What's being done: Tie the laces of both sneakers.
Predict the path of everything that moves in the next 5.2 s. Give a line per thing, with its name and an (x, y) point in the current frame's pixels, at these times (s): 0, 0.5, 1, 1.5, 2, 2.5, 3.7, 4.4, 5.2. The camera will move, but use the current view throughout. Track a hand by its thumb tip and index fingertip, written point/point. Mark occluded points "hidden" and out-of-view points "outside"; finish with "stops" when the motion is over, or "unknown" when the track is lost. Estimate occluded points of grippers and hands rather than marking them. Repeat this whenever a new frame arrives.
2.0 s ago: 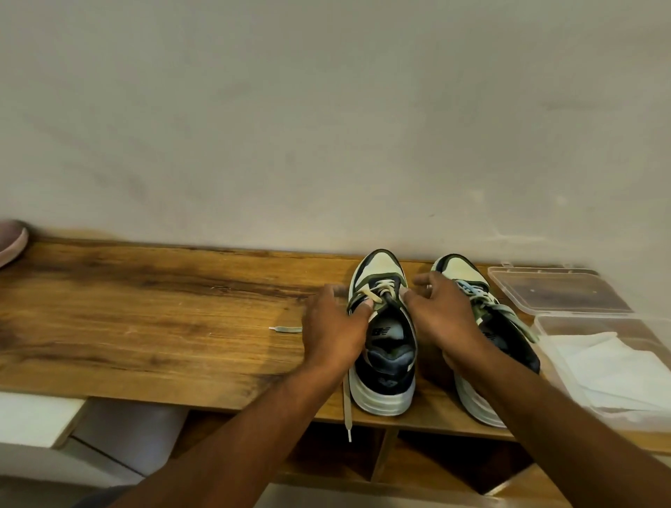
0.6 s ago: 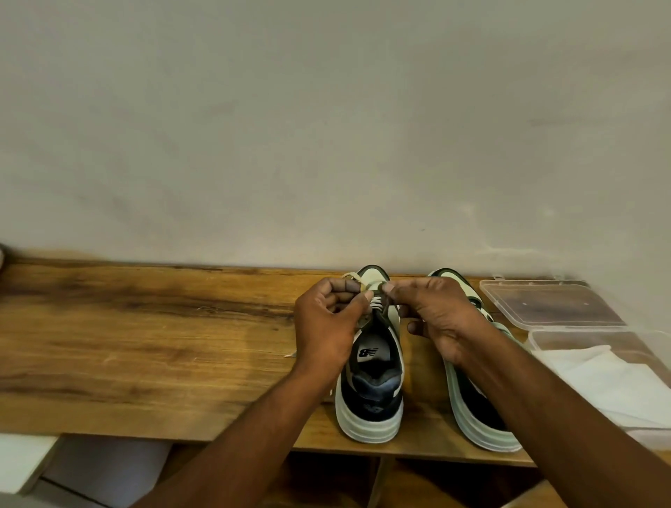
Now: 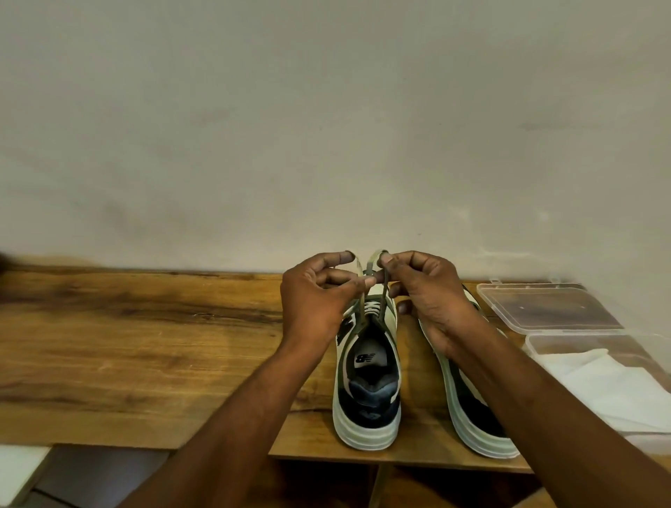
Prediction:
left hand: (374, 281)/(352, 257) (374, 257)/(346, 231) (376, 235)/(336, 197) (364, 208)/(320, 174) (370, 188)/(311, 143) (379, 158)/(319, 110) (377, 147)/(326, 84) (360, 148)/(307, 101) (361, 107)/(361, 108)
right hand: (385, 257)/(381, 268) (381, 233)/(376, 244) (381, 220)/(376, 232) (378, 197)/(373, 206) (388, 175)/(380, 189) (397, 149)/(387, 166) (386, 152)/(377, 168) (376, 159)/(361, 180) (413, 131)/(404, 141)

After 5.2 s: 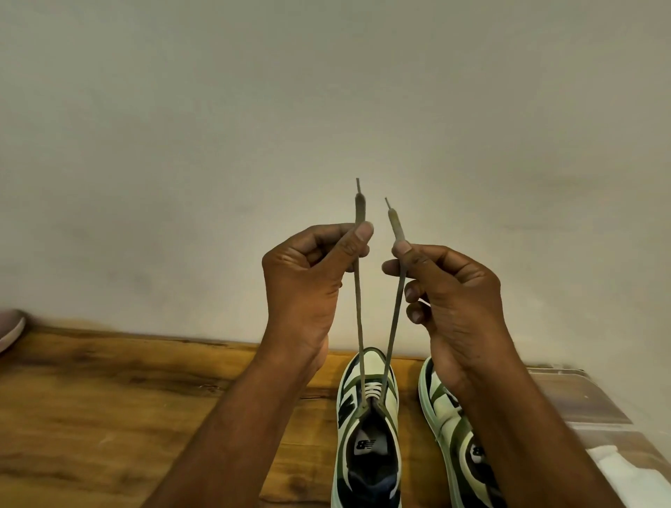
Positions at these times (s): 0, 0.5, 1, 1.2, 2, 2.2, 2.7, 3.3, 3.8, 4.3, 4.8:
left hand: (364, 233)/(364, 233) (392, 254)/(375, 234) (366, 248)/(366, 247) (370, 251)/(366, 246) (370, 251)/(370, 244) (371, 247)/(374, 243) (369, 243)/(371, 244) (346, 254)/(345, 261) (305, 272)/(305, 280) (280, 302)/(281, 308) (251, 322)/(254, 326)
right hand: (404, 250)/(398, 255) (400, 247)/(394, 244) (377, 264)/(402, 230) (384, 266)/(382, 243) (379, 262)/(393, 256) (380, 262)/(386, 259) (393, 266)/(399, 262) (419, 282)/(428, 279) (430, 322)/(430, 319) (436, 377)/(442, 378) (473, 431)/(476, 429)

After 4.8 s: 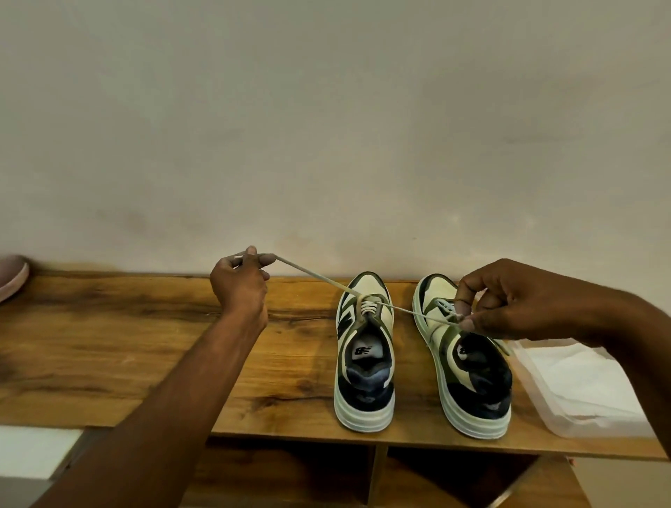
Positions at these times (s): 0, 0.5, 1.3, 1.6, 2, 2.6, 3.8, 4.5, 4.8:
left hand: (249, 249)/(253, 254) (257, 272)/(259, 274) (320, 296)/(300, 289) (360, 322)/(367, 311) (359, 323)/(360, 318) (348, 302)/(352, 300) (343, 306)/(341, 326) (356, 290)/(362, 299) (364, 298)/(366, 296)
right hand: (461, 326)/(464, 324) (512, 365)/(513, 362) (480, 321)/(468, 309) (375, 322)/(378, 323) (370, 326)/(380, 324) (376, 307)/(381, 312) (383, 315)/(402, 326) (379, 297)/(377, 298) (377, 292)/(378, 295)

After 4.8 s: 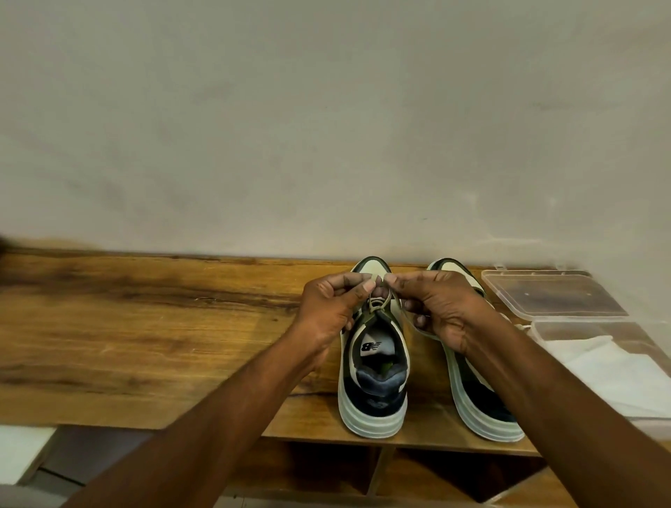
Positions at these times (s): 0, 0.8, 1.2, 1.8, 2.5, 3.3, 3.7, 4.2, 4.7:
right hand: (386, 279)/(386, 283) (378, 287)/(378, 279) (379, 291)/(376, 283) (375, 280)/(377, 281) (383, 276)/(381, 280) (374, 294)/(365, 290) (380, 297)/(377, 303) (375, 303)/(376, 302) (379, 309)/(374, 300)

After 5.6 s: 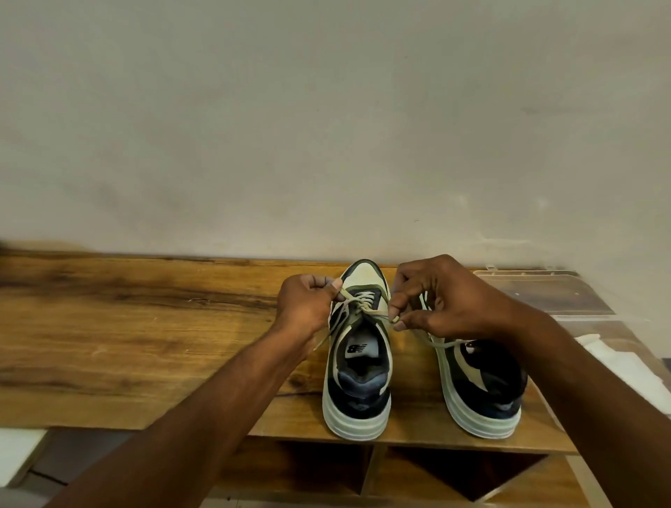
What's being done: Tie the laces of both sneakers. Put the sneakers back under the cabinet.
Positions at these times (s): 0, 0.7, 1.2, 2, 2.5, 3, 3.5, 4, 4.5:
green and cream sneaker: (359, 350) (359, 350) (359, 350) (359, 350) (359, 350) (365, 351) (363, 345) (365, 352) (336, 392)
green and cream sneaker: (472, 351) (472, 351) (472, 351) (472, 351) (472, 351) (471, 350) (475, 347) (467, 349) (420, 392)
left hand: (336, 283)/(339, 291) (337, 285)/(330, 272) (330, 288)/(317, 272) (332, 288)/(329, 282) (412, 372)/(334, 303) (415, 398)/(329, 325) (413, 393)/(329, 340) (405, 400)/(333, 352) (381, 432)/(296, 384)
right hand: (394, 327)/(391, 319) (384, 308)/(388, 304) (382, 324)/(390, 318) (385, 313)/(386, 297) (432, 318)/(473, 278) (443, 368)/(524, 317) (440, 363)/(526, 331) (427, 379)/(498, 339) (388, 426)/(451, 383)

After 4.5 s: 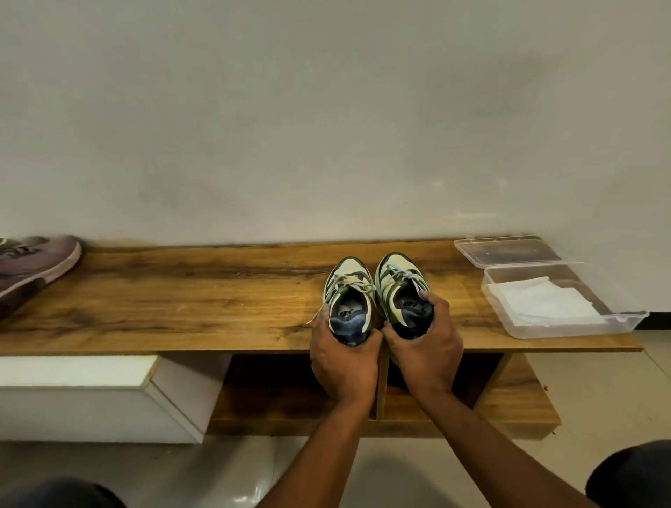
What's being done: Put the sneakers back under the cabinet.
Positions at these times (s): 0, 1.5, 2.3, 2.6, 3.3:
green and cream sneaker: (350, 306) (210, 489) (262, 413) (273, 412) (280, 386)
green and cream sneaker: (404, 300) (281, 486) (308, 401) (312, 403) (315, 380)
left hand: (381, 328)/(324, 304) (252, 496)/(202, 481) (289, 429)/(255, 410) (297, 433)/(264, 412) (294, 406)/(271, 386)
right hand: (385, 325)/(424, 293) (252, 498)/(303, 442) (289, 417)/(326, 385) (296, 425)/(330, 391) (298, 398)/(327, 375)

